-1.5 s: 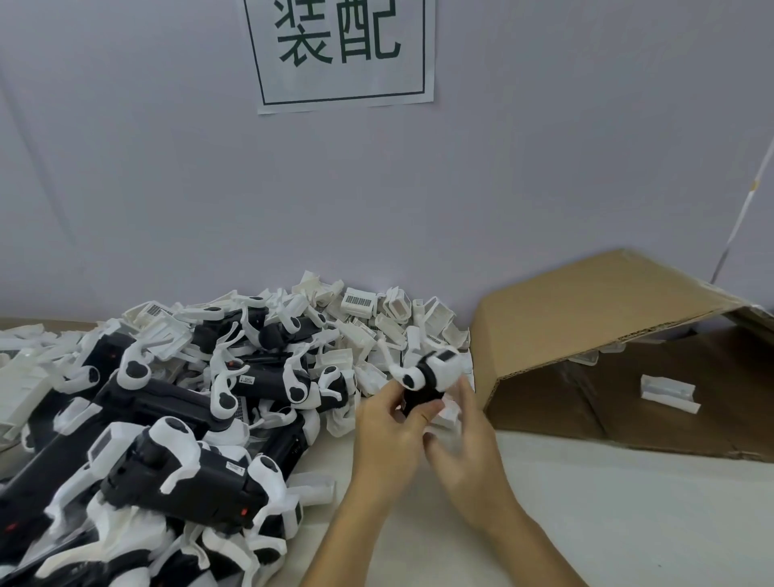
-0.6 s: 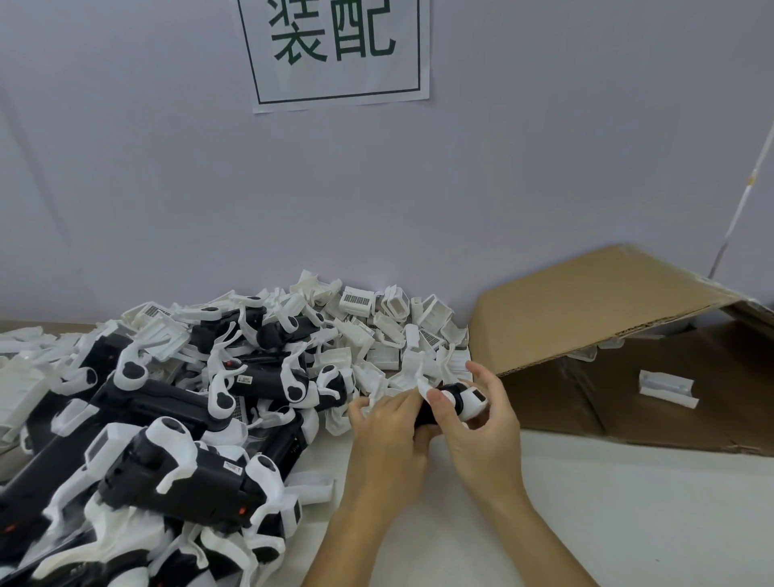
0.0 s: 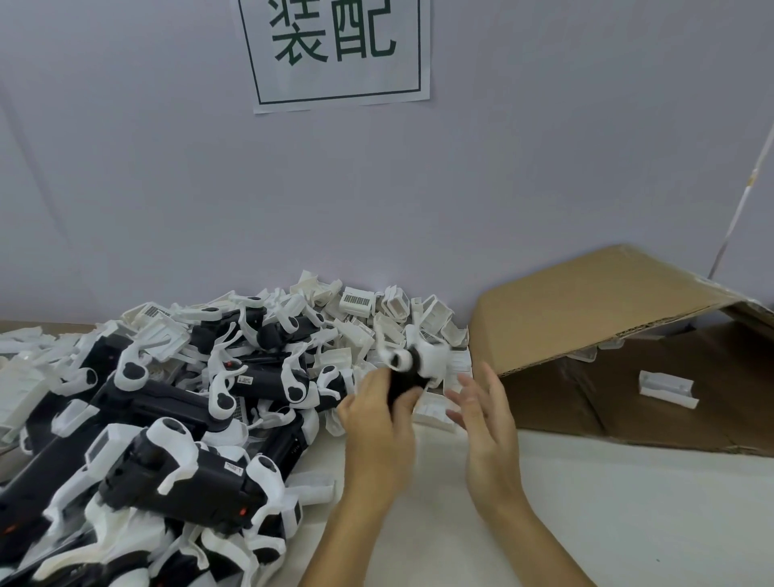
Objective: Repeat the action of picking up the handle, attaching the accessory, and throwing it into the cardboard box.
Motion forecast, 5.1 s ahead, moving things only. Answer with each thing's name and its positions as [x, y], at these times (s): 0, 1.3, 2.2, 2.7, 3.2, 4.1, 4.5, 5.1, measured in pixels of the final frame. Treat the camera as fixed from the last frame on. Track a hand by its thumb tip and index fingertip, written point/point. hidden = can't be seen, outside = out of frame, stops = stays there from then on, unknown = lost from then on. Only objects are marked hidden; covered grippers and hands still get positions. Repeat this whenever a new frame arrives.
black and white robot dog toy body: [409, 369] [400, 385] [404, 387] [409, 383] [412, 362] [381, 393] [381, 389] [402, 388]
white cover with black grid: [433, 411] hidden hidden hidden hidden [436, 411] [453, 396] [469, 396]
left hand: [412, 389]/[420, 385] [391, 387]/[401, 374] [394, 388]/[401, 373] [400, 386]/[409, 372] [389, 359]/[424, 374] [384, 371]/[394, 382] [395, 375]/[399, 383] [405, 383]/[417, 376]
right hand: [461, 383]/[475, 358] [415, 417]/[403, 415] [414, 421]/[404, 413] [422, 423]/[412, 407] [418, 408]/[426, 383] [431, 426]/[429, 411] [466, 387]/[460, 388] [451, 385]/[467, 377]

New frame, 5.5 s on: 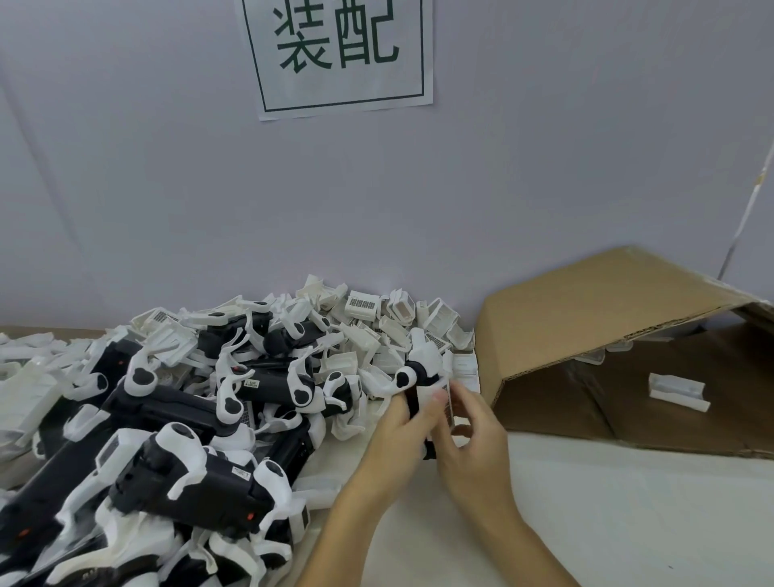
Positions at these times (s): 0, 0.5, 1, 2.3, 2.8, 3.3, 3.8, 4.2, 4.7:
black and white robot dog toy body: [422, 390] [421, 403] [437, 410] [426, 395] [424, 398] [428, 376] [430, 393] [437, 392] [437, 386]
white cover with black grid: [445, 399] [424, 408] [436, 417] [426, 394] [425, 402] [430, 370] [434, 382] [435, 385] [444, 378]
left hand: [432, 388]/[446, 382] [420, 386]/[440, 388] [437, 387]/[449, 393] [426, 406]/[440, 389] [421, 386]/[430, 384] [385, 367]/[414, 393] [393, 367]/[399, 350] [382, 374]/[402, 374] [414, 372]/[409, 364]
right hand: [435, 393]/[432, 378] [446, 402]/[426, 388] [448, 391]/[427, 381] [438, 400]/[422, 388] [435, 393]/[423, 387] [435, 397]/[450, 379] [476, 382]/[446, 397] [460, 410]/[462, 375] [477, 388]/[452, 391]

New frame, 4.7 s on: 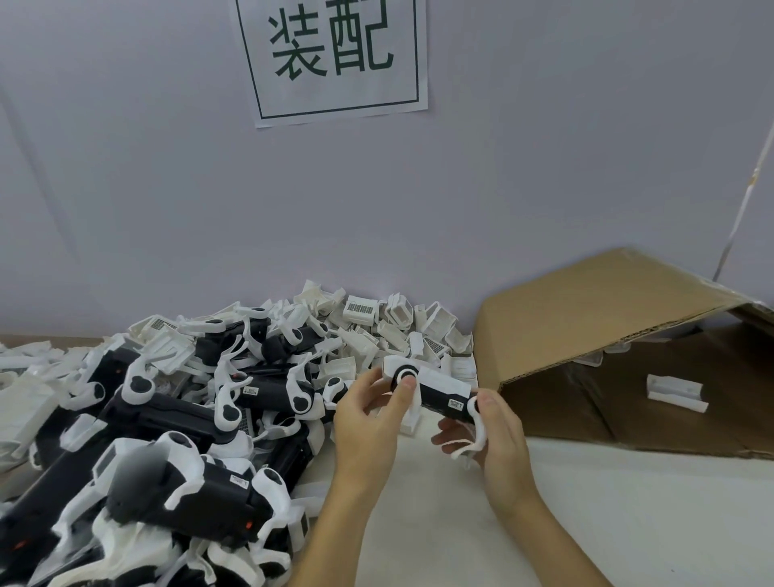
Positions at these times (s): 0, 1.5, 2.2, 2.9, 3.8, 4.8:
black and white robot dog toy body: [435, 391] outside hidden hidden hidden hidden
white cover with black grid: [443, 382] outside hidden hidden hidden hidden
black and white robot dog toy body: [334, 397] hidden hidden [367, 398] [445, 388] [432, 378]
left hand: [413, 377]/[407, 369] [350, 390]/[370, 378] [368, 399]/[375, 392] [347, 402]/[354, 390] [383, 372]/[401, 363] [436, 387]/[434, 370]
right hand: [475, 393]/[450, 396] [524, 353]/[502, 342] [443, 429]/[419, 427] [441, 427]/[422, 423] [431, 411]/[443, 370] [415, 424]/[448, 365]

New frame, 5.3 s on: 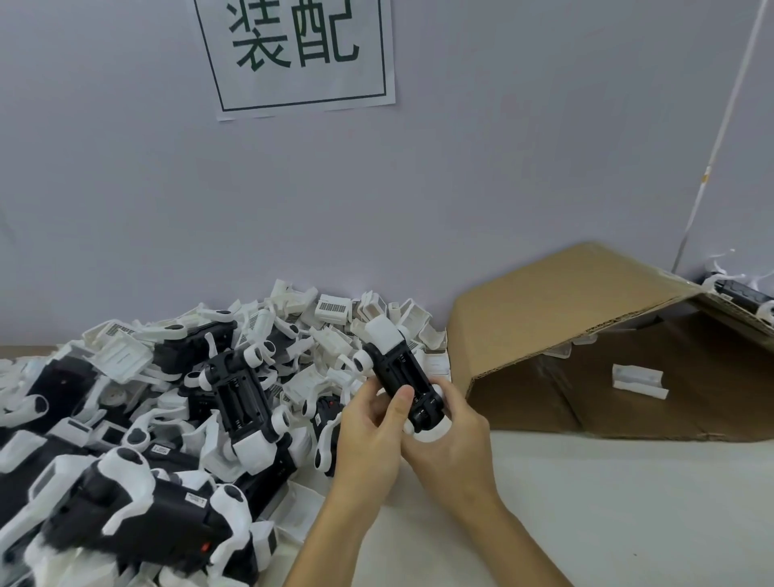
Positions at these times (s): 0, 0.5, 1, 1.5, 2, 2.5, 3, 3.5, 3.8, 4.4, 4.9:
black and white robot dog toy body: [403, 376] [433, 389] [429, 388] [355, 391] [379, 385] [384, 389] [388, 386] [383, 388] [388, 387] [366, 369] [322, 368]
white cover with black grid: [372, 429] [372, 429] [372, 429] [372, 429] hidden hidden hidden hidden hidden hidden [368, 466]
left hand: [405, 388]/[413, 372] [412, 420]/[436, 391] [420, 419]/[438, 384] [369, 364]/[377, 369] [365, 382]/[382, 376] [371, 388]/[385, 374] [374, 385]/[387, 370] [372, 388]/[384, 373] [377, 388]/[387, 372] [378, 358]/[398, 376] [316, 362]/[330, 356]
right hand: [390, 425]/[407, 384] [391, 386]/[424, 339] [384, 386]/[428, 328] [435, 402]/[425, 390] [406, 426]/[389, 401] [403, 423]/[388, 408] [408, 423]/[390, 402] [404, 428]/[385, 407] [405, 426]/[390, 408] [396, 414]/[399, 388] [370, 464]/[369, 452]

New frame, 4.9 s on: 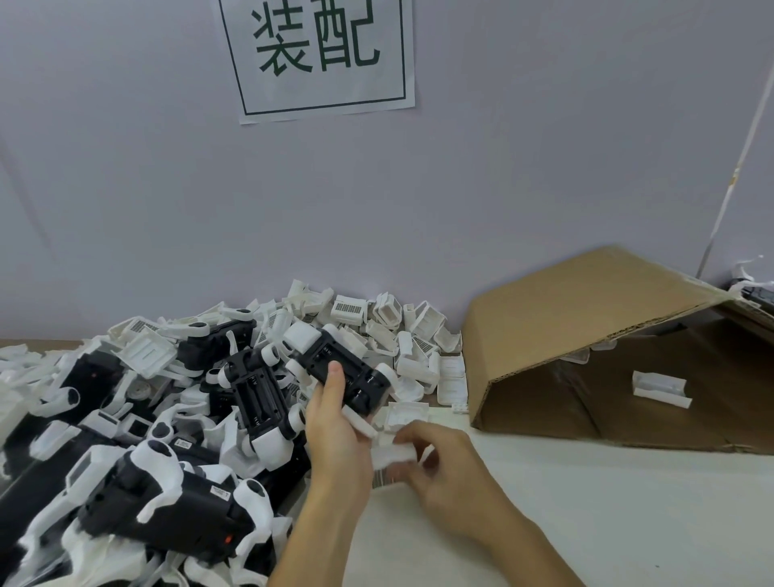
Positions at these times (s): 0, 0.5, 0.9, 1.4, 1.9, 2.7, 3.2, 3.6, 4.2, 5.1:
black and white robot dog toy body: [340, 368] [377, 368] [394, 372] [400, 368] [404, 385] [413, 388] [406, 384] [411, 375] [432, 385] hidden
white cover with black grid: [392, 465] [453, 384] [453, 366] [411, 377] [408, 387] [415, 396] [407, 388] [410, 374] [443, 369] hidden
left hand: [335, 362]/[347, 356] [385, 368]/[388, 353] [408, 376]/[406, 356] [407, 372]/[403, 351] [400, 373]/[410, 349] [400, 360]/[424, 370] [396, 374]/[417, 363] [414, 386]/[421, 362] [346, 374]/[378, 372] [395, 409]/[397, 407]
right hand: [386, 465]/[385, 452] [458, 385]/[442, 374] [455, 357]/[436, 365] [391, 379]/[395, 373] [411, 366]/[391, 370] [413, 362]/[396, 377] [416, 373]/[402, 372] [426, 362]/[404, 369] [439, 393]/[435, 396] [430, 437]/[416, 426]

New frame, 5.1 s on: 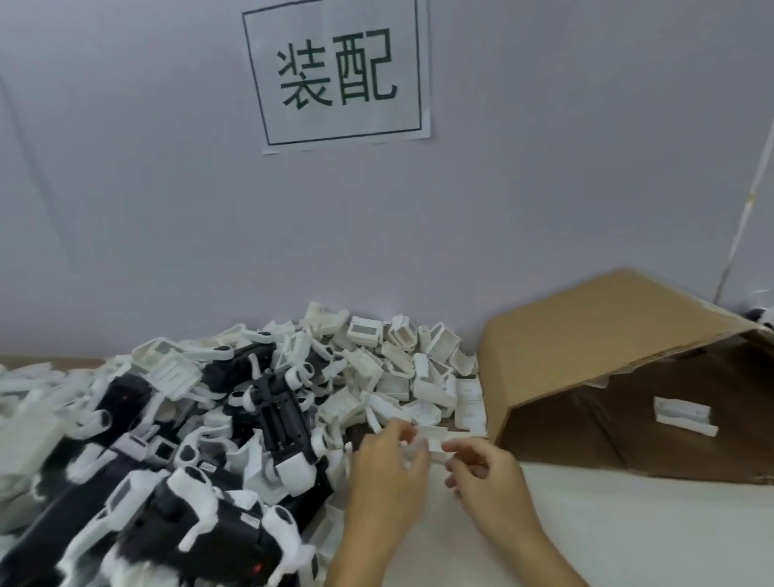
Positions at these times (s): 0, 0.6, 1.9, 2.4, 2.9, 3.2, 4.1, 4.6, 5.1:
black and white robot dog toy body: [360, 441] [437, 426] [450, 414] [430, 415] [429, 412] [464, 436] [403, 404] [394, 418] [419, 420]
left hand: [416, 434]/[419, 432] [404, 403]/[431, 399] [463, 419]/[466, 427] [433, 403]/[445, 407] [438, 422]/[438, 408] [445, 454]/[455, 436] [397, 403]/[409, 393] [394, 397]/[401, 394] [406, 409]/[421, 397]
right hand: [451, 463]/[438, 451] [436, 472]/[447, 405] [434, 450]/[449, 414] [415, 470]/[439, 425] [431, 459]/[454, 399] [434, 437]/[464, 394] [456, 431]/[432, 434] [447, 447]/[430, 430] [428, 444]/[417, 434]

